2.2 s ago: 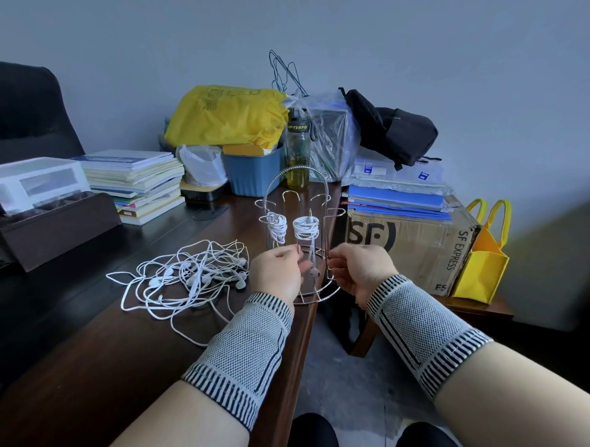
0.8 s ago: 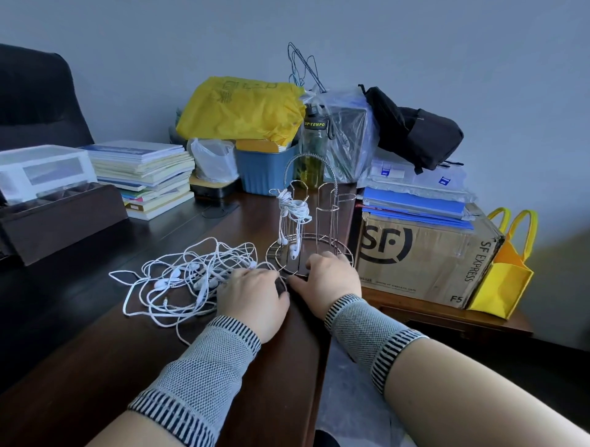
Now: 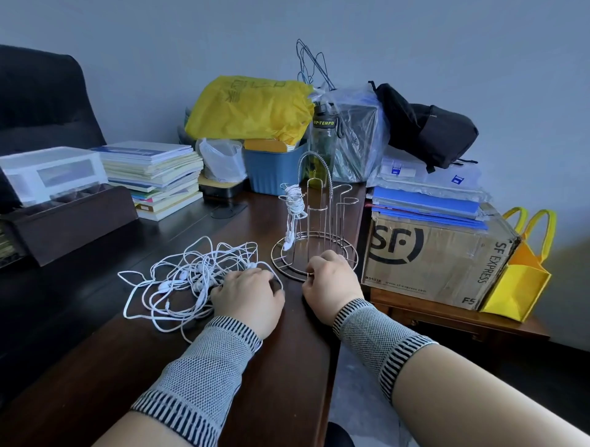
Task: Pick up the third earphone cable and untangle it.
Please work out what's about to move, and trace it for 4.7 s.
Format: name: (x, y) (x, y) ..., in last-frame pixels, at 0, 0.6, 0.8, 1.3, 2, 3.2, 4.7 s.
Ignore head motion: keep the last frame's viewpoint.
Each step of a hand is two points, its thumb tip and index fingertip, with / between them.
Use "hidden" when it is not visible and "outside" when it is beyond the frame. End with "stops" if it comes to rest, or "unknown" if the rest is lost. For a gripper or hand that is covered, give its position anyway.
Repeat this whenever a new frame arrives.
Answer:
metal wire stand: (316, 221) (314, 220) (316, 221) (296, 228) stops
tangled bunch of white earphones: (194, 275) (193, 276) (193, 276) (216, 277) (217, 276) (240, 277) (220, 289)
white wired earphones: hidden hidden hidden hidden hidden (265, 269) (248, 235)
left hand: (283, 283)/(274, 278) (282, 282)/(274, 277) (283, 282)/(276, 279) (190, 264)/(191, 286) (201, 278)/(203, 270) (250, 284)/(235, 264) (237, 235)/(238, 228)
right hand: (307, 274)/(309, 268) (305, 266)/(305, 267) (301, 264)/(302, 267) (270, 270)/(263, 270) (239, 281)/(246, 275) (272, 256)/(270, 266) (248, 242)/(255, 256)

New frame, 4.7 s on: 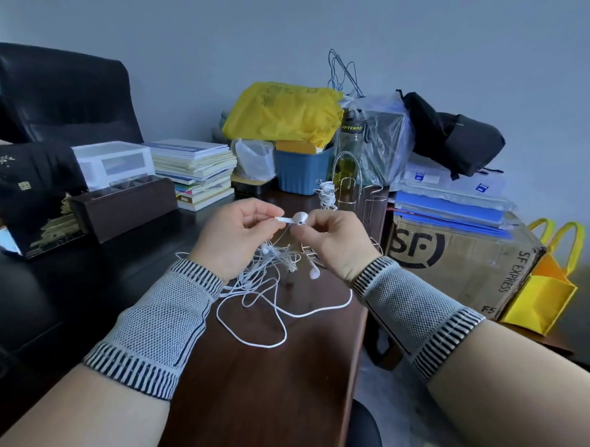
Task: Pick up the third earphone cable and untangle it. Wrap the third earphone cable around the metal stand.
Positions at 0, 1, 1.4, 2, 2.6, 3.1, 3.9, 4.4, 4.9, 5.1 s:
tangled bunch of white earphones: (265, 265) (284, 273) (288, 281) (291, 285) (299, 283) (276, 267) (266, 279) (253, 263) (264, 269) (265, 269)
white wired earphones: (291, 220) (289, 187) (292, 228) (293, 208) (314, 184) (394, 149) (391, 170) (328, 175) (334, 181) (332, 182)
left hand: (281, 220)/(284, 214) (265, 215)/(270, 227) (281, 223)/(285, 233) (265, 218)/(272, 232) (310, 195)/(314, 204) (298, 228)/(293, 241) (306, 236)/(310, 237) (312, 153)/(309, 154) (324, 191)/(335, 183) (321, 219)/(331, 211)
right hand: (290, 227)/(296, 239) (317, 185)/(310, 190) (301, 251)/(299, 254) (320, 213)/(311, 227) (323, 177)/(314, 198) (386, 140)/(368, 164) (392, 151)/(376, 166) (379, 216)/(370, 208) (332, 191)/(332, 203) (340, 186)/(338, 196)

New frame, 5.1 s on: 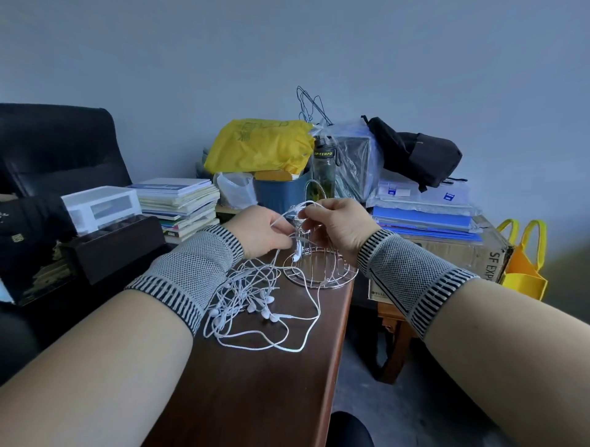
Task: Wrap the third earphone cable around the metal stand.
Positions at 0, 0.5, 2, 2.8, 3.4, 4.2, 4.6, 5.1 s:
tangled bunch of white earphones: (244, 293) (244, 292) (249, 296) (268, 295) (264, 293) (264, 294) (268, 296) (276, 300)
white wired earphones: (297, 210) (292, 223) (293, 193) (310, 213) (315, 215) (308, 227) (297, 218) (312, 217)
left hand: (291, 243)/(299, 235) (277, 223)/(278, 231) (289, 188)/(301, 198) (298, 256)/(295, 229) (281, 241)/(286, 243) (301, 227)/(291, 235) (285, 227)/(272, 235) (323, 258)/(322, 264)
right hand: (304, 213)/(302, 222) (310, 229)/(312, 237) (281, 237)/(282, 238) (310, 199)/(308, 207) (313, 200)/(310, 208) (306, 232)/(312, 235) (307, 219)/(307, 227) (302, 189)/(309, 188)

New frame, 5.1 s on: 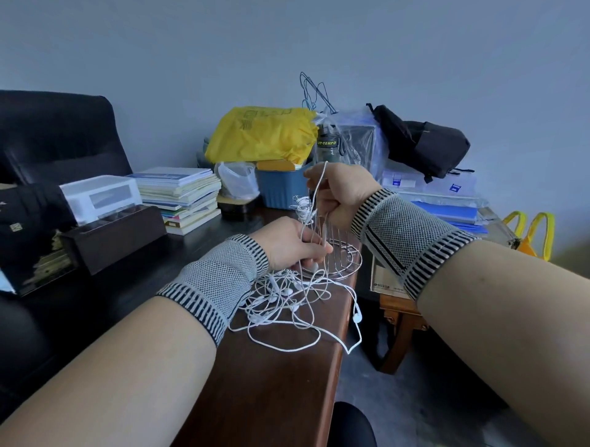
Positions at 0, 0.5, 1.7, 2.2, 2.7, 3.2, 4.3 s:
tangled bunch of white earphones: (278, 292) (274, 291) (287, 291) (259, 278) (218, 290) (235, 289) (235, 289)
white wired earphones: (315, 207) (305, 209) (312, 205) (324, 251) (304, 243) (308, 216) (346, 191)
left hand: (326, 249)/(326, 256) (304, 203)/(312, 207) (322, 208)/(321, 211) (305, 290)/(297, 299) (243, 275)/(222, 254) (322, 180)/(312, 187) (311, 190)/(310, 205)
right hand: (305, 178)/(313, 177) (326, 237)/(315, 232) (319, 216)/(318, 222) (341, 242)/(325, 241) (323, 247)/(310, 235) (312, 233)/(306, 228) (400, 193)/(404, 194)

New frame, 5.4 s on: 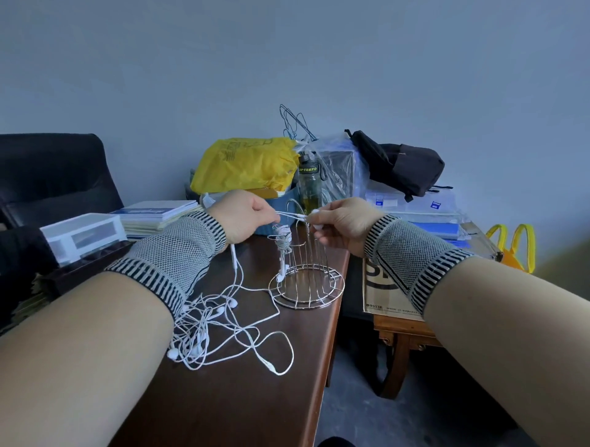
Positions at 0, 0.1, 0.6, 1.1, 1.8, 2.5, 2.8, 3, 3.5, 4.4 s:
white wired earphones: (288, 216) (285, 217) (283, 215) (299, 214) (297, 255) (299, 248) (296, 257) (296, 259) (297, 272) (308, 290)
left hand: (281, 212)/(280, 220) (279, 210)/(279, 217) (280, 205)/(278, 207) (294, 208)/(288, 208) (295, 234)/(294, 242) (283, 248)/(294, 254) (293, 291)/(290, 317) (285, 295)/(281, 315) (295, 304)/(298, 320) (221, 264)/(223, 269)
right hand: (304, 222)/(312, 219) (300, 223)/(306, 223) (311, 234)/(315, 233) (316, 234)/(318, 233) (319, 255)/(317, 253) (304, 265)/(302, 270) (306, 271)/(306, 276) (305, 272)/(306, 278) (294, 283)/(295, 301) (327, 300)/(336, 315)

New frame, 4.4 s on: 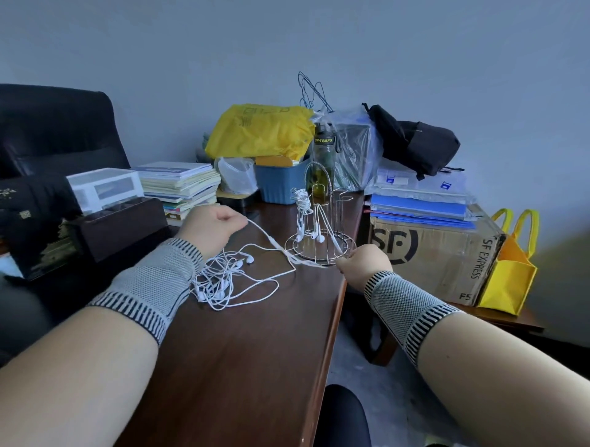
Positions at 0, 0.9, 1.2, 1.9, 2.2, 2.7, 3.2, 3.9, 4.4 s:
tangled bunch of white earphones: (218, 277) (218, 277) (218, 277) (218, 277) (218, 277) (199, 278) (223, 278) (213, 275) (219, 280)
white wired earphones: (327, 247) (350, 245) (345, 239) (324, 224) (326, 223) (323, 215) (329, 223) (321, 228) (325, 216)
left hand: (248, 216)/(250, 220) (264, 238)/(260, 243) (259, 197)/(254, 198) (243, 175)/(237, 180) (284, 231)/(280, 233) (241, 174)/(237, 176) (290, 234)/(284, 239) (251, 226)/(248, 230) (272, 235)/(271, 237)
right hand: (342, 259)/(351, 273) (358, 271)/(371, 289) (344, 281)/(354, 291) (320, 230)/(322, 251) (308, 241)/(302, 247) (322, 221)/(321, 238) (280, 251)/(274, 242) (306, 242)/(305, 257) (278, 242)/(271, 245)

